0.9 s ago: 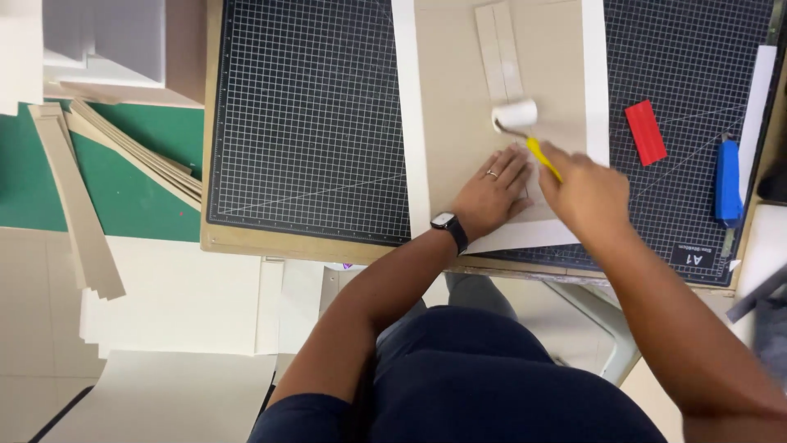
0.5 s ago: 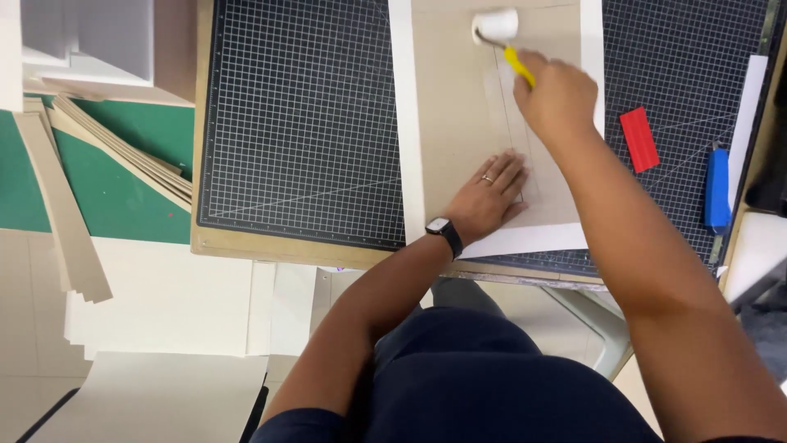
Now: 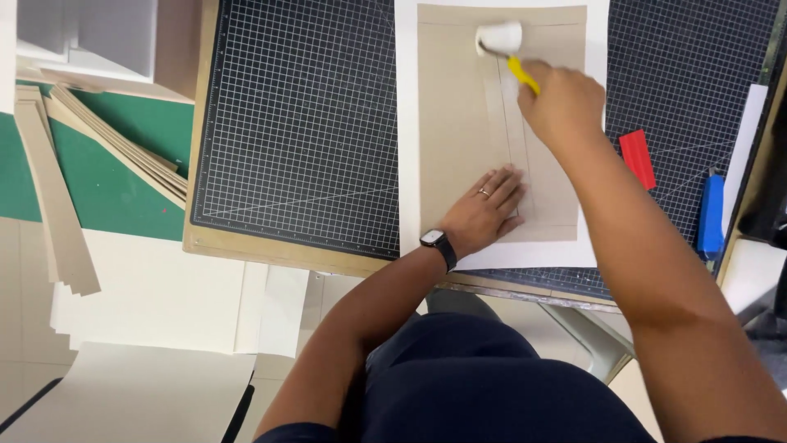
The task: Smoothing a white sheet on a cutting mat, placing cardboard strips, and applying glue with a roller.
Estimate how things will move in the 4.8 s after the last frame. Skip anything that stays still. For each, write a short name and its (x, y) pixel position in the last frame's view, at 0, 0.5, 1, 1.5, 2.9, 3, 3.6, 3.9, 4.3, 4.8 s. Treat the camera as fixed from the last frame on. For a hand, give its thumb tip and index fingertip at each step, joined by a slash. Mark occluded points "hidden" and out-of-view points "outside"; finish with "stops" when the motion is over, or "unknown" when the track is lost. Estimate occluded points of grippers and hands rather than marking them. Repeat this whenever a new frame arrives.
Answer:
glue roller with yellow handle: (510, 59) (515, 66) (512, 74) (517, 92) (528, 161) (522, 103) (527, 170) (529, 192) (537, 239) (541, 253)
left hand: (522, 218)/(524, 187) (524, 219)/(526, 186) (525, 222)/(526, 189) (526, 222)/(526, 188) (526, 245)/(528, 211) (527, 254)/(529, 219) (477, 213)/(478, 194) stops
right hand: (529, 86)/(525, 65) (540, 87)/(532, 67) (535, 101)/(530, 81) (543, 111)/(540, 95) (546, 189)/(552, 174) (539, 129)/(541, 113) (545, 209)/(546, 190) (543, 225)/(546, 204) (553, 272)/(555, 253) (560, 286)/(556, 265)

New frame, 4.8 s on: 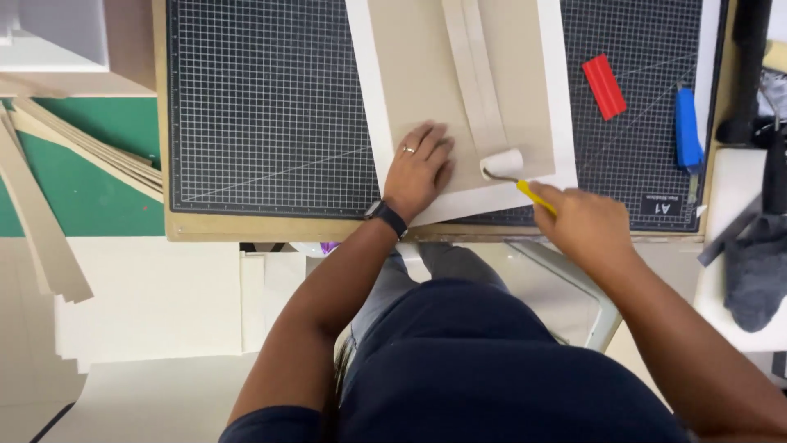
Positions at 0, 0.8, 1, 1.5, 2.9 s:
glue roller with yellow handle: (518, 182) (513, 169) (516, 170) (518, 175) (463, 10)
right hand: (540, 210)/(534, 192) (535, 194)/(529, 179) (540, 194)/(529, 174) (544, 194)/(536, 180) (487, 24)/(479, 7)

